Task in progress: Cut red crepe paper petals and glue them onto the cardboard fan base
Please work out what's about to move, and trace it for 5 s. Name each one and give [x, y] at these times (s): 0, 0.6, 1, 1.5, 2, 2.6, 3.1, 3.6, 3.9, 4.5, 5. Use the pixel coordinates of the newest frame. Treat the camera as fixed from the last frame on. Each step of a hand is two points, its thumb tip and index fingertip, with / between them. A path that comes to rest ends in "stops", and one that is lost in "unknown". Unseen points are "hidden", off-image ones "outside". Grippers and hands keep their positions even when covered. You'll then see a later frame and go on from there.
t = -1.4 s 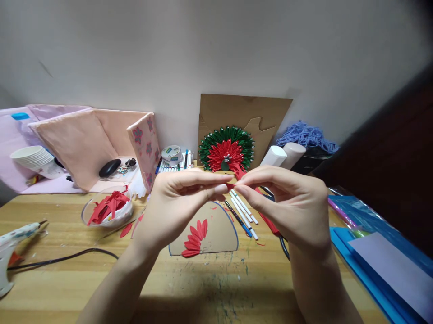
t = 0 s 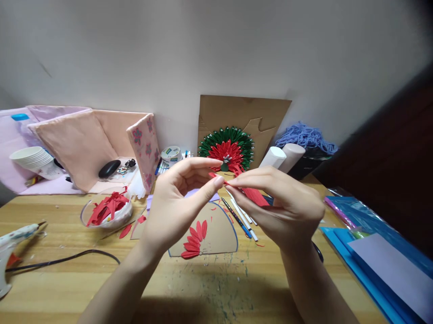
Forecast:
small red crepe paper petal: [219, 179] [217, 176] [216, 175] [213, 177] [213, 175] [216, 178] [211, 175] [211, 175] [209, 175] [211, 171] [217, 175]
left hand: [225, 181]/[222, 166] [225, 183]/[217, 161] [223, 182]/[221, 182] [223, 179]/[219, 184] [223, 180]/[222, 181] [225, 182]/[222, 184] [222, 178]/[219, 184] [223, 178]/[219, 177] [222, 175]/[216, 178] [206, 165]/[204, 162] [216, 181]/[218, 176]
right hand: [233, 190]/[229, 188] [230, 185]/[229, 183] [232, 185]/[230, 183] [228, 187]/[227, 183] [227, 189]/[227, 183] [230, 189]/[232, 185] [229, 189]/[224, 186] [228, 189]/[222, 187] [227, 189]/[221, 188] [224, 181]/[222, 185] [225, 180]/[223, 181]

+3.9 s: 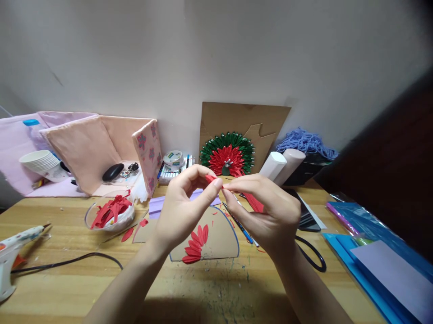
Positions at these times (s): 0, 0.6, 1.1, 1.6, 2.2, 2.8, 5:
small red crepe paper petal: [212, 180] [213, 176] [219, 180] [222, 181] [219, 180] [220, 183] hidden
left hand: [224, 180]/[218, 183] [208, 170]/[206, 167] [218, 185]/[220, 181] [218, 186]/[222, 181] [217, 188]/[217, 175] [216, 185]/[218, 182] [119, 259]/[127, 261]
right hand: [228, 193]/[223, 193] [226, 186]/[224, 189] [227, 185]/[225, 186] [228, 185]/[228, 186] stops

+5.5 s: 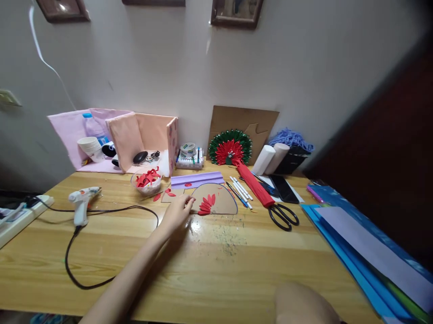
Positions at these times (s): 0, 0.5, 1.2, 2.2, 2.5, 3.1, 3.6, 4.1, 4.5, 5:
red crepe paper sheet: [254, 184] [254, 184] [254, 184] [252, 190] [250, 215] [238, 211] [266, 179] [262, 182] [258, 195] [277, 194]
left hand: [194, 199]/[196, 203] [197, 204]/[201, 200] [217, 213]/[219, 198] [258, 175]/[257, 181] [265, 186]/[266, 190] [258, 189]/[249, 193] [256, 169]/[238, 156] [277, 187]/[272, 184] [262, 192]/[260, 188] [267, 181]/[258, 187]

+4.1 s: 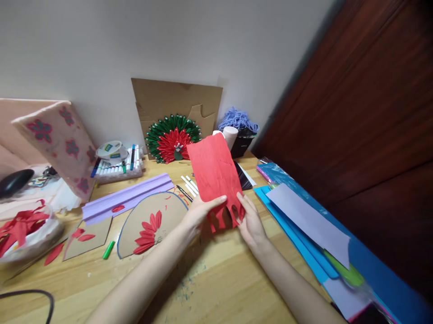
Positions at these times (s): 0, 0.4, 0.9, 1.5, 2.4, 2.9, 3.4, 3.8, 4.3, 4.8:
red crepe paper sheet: [216, 176] [214, 192] [233, 185] [202, 169] [208, 174] [204, 172] [211, 178] [213, 180] [210, 182] [209, 186]
large black-handled scissors: [231, 212] [231, 212] [231, 212] [230, 200] [227, 216] stops
left hand: [227, 196]/[223, 187] [211, 206]/[210, 197] [215, 189]/[207, 196] [183, 169]/[183, 177] [194, 177]/[194, 185] [190, 174]/[189, 183] [197, 179]/[196, 186] [198, 179]/[197, 185] [201, 181]/[196, 191] [204, 182]/[197, 193]
right hand: [236, 194]/[234, 190] [225, 199]/[220, 192] [235, 192]/[236, 187] [234, 208]/[234, 203] [235, 205]/[216, 226] [219, 212]/[219, 225] [230, 207]/[218, 222] [232, 209]/[218, 222] [230, 207]/[218, 220] [225, 201]/[216, 217]

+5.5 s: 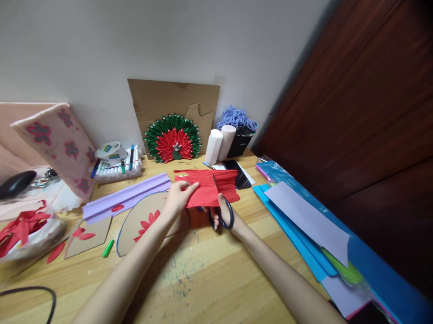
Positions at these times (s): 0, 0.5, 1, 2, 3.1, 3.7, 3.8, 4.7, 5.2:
red crepe paper sheet: [205, 187] [204, 189] [197, 184] [193, 225] [206, 194] [197, 218] [196, 217] [209, 182] [210, 186]
large black-handled scissors: [221, 206] [221, 200] [219, 198] [222, 192] [234, 198] [235, 199] [235, 199] [243, 194] [244, 194]
left hand: [201, 183]/[193, 194] [202, 185]/[191, 195] [195, 182]/[185, 192] [191, 223]/[185, 218] [202, 182]/[203, 180] [206, 199]/[207, 192] [206, 201]/[206, 191] [223, 200]/[216, 199] [219, 192]/[215, 198]
right hand: [220, 192]/[212, 211] [219, 189]/[213, 209] [216, 191]/[214, 206] [208, 204]/[211, 198] [215, 211]/[219, 200] [216, 209]/[223, 203] [214, 210]/[222, 206] [222, 193]/[228, 192] [223, 191]/[230, 190]

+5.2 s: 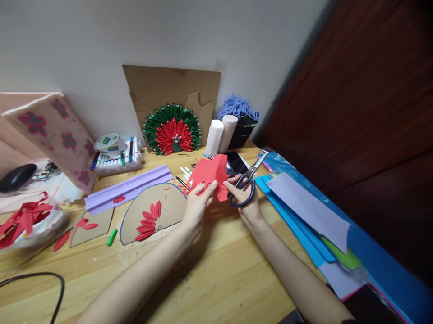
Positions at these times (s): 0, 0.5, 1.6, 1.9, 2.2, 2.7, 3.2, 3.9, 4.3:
red crepe paper sheet: [210, 176] [184, 158] [215, 174] [214, 174] [191, 162] [178, 147] [140, 123] [139, 127] [138, 130]
large black-handled scissors: [245, 184] [217, 202] [250, 182] [253, 182] [237, 178] [210, 170] [190, 165] [178, 187] [177, 186]
left hand: [219, 182]/[216, 188] [201, 166]/[195, 175] [225, 185]/[216, 192] [225, 185]/[217, 190] [203, 171]/[195, 177] [190, 159]/[183, 165] [163, 136]/[158, 151] stops
right hand: [224, 181]/[230, 181] [226, 189]/[205, 203] [227, 180]/[236, 178] [232, 176]/[241, 176] unknown

